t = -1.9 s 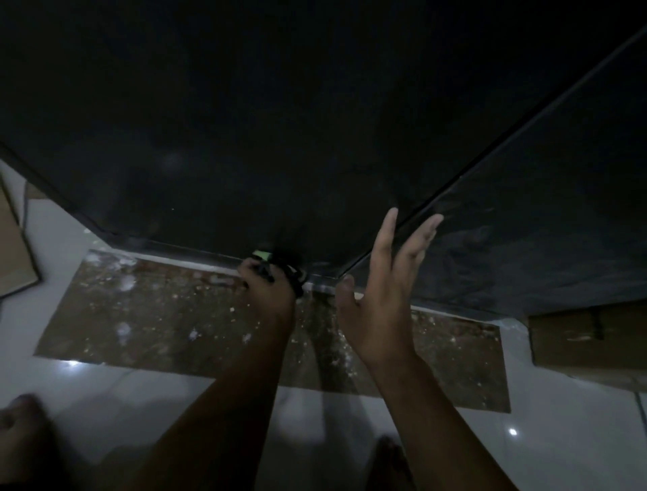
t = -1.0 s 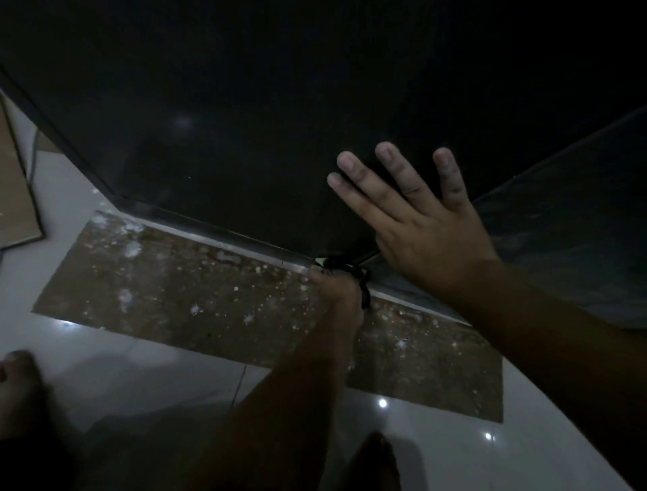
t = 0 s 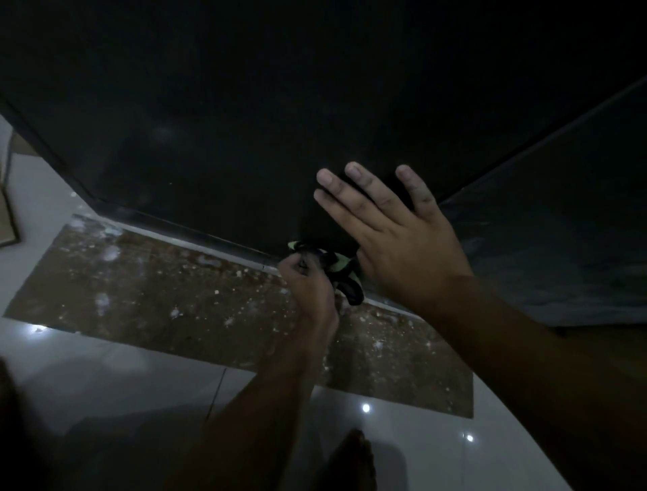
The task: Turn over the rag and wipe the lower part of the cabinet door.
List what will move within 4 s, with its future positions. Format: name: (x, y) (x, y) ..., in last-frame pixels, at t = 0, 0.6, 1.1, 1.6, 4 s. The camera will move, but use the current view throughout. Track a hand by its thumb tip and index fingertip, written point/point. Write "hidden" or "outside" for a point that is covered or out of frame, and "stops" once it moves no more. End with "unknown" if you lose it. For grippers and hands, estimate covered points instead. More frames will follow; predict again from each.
green and gray rag: (332, 265) (243, 239) (392, 226) (455, 241) (588, 282)
left hand: (308, 255)/(302, 252) (235, 239)/(231, 237) (387, 224)/(379, 227) (413, 184)/(451, 167) outside
right hand: (358, 235)/(321, 186) (357, 253)/(326, 195) (342, 292)/(410, 231) (480, 251)/(535, 250) outside

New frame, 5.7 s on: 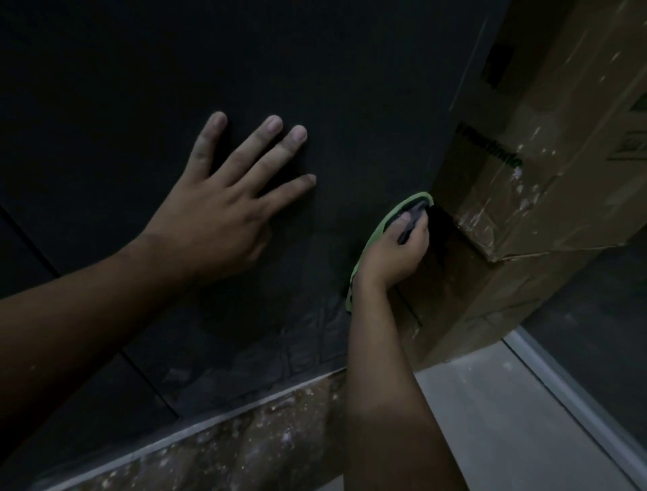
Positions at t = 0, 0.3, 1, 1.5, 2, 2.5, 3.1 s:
green and gray rag: hidden (359, 298) (305, 314) (244, 251) (290, 299) (328, 302) (348, 336)
left hand: (273, 218)/(306, 168) (272, 230)/(307, 183) (238, 281)/(266, 233) (150, 309)/(182, 242) (165, 317)/(194, 251) (226, 334)/(278, 278) (259, 334)/(294, 289)

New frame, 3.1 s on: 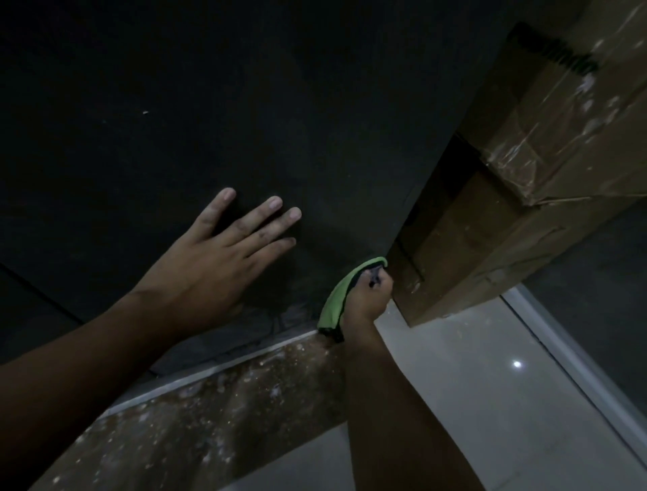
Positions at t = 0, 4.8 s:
left hand: (240, 286)/(284, 231) (151, 384)/(180, 342)

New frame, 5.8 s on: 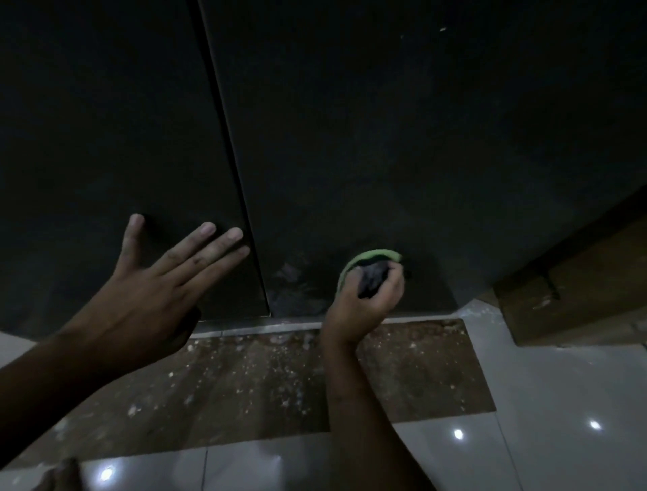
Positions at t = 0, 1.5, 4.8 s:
green and gray rag: (370, 273) (277, 282) (390, 328)
left hand: (187, 307)/(239, 247) (206, 331)/(241, 280) (260, 358)/(290, 305)
right hand: (361, 269)/(388, 260) (281, 286)/(280, 272) (418, 315)/(420, 313)

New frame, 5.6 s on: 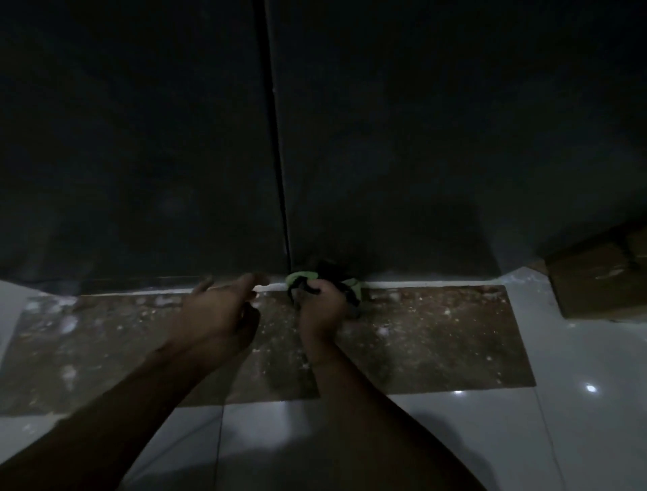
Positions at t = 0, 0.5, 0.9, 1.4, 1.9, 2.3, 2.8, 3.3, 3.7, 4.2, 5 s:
green and gray rag: (323, 284) (284, 280) (249, 300) (252, 286) (255, 218) hidden hidden hidden hidden hidden hidden
left hand: (256, 304)/(267, 280) (276, 270)/(276, 279) (182, 275)/(201, 270) (242, 270)/(247, 281) (242, 208)/(240, 223) unknown
right hand: (299, 290)/(306, 283) (305, 295)/(294, 281) (335, 262)/(369, 262) (292, 259)/(312, 221) (290, 202)/(288, 130) unknown

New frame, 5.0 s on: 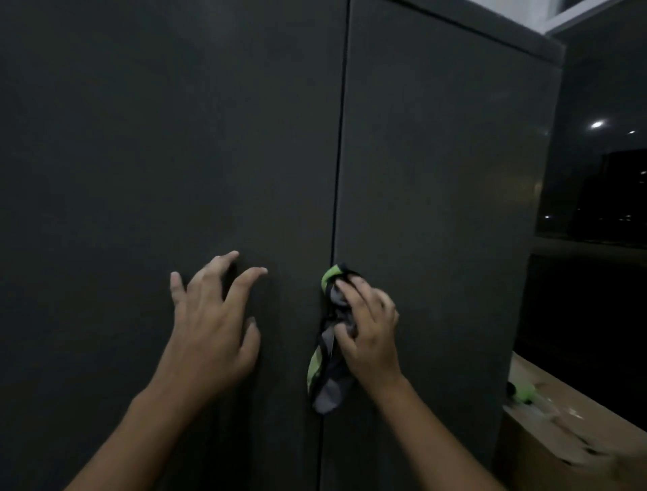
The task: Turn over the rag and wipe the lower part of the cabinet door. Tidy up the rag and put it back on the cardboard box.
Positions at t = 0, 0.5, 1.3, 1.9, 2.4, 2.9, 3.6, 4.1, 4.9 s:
green and gray rag: (332, 339) (353, 283) (455, 222) (482, 202) (528, 293) (533, 353) (531, 367) (507, 385) (453, 366)
left hand: (254, 326)/(261, 270) (325, 254)/(315, 214) (408, 260)/(407, 221) (441, 238)/(439, 196) (538, 264)/(526, 241) (511, 304)/(519, 306) (477, 317)/(476, 342) (440, 317)/(446, 335) (419, 332)/(407, 331)
right hand: (343, 320)/(341, 280) (345, 273)/(343, 233) (462, 197)/(461, 169) (497, 179)/(499, 153) (501, 277)/(519, 231) (533, 347)/(517, 290) (523, 317)/(527, 278) (516, 358)/(494, 306) (482, 346)/(478, 344)

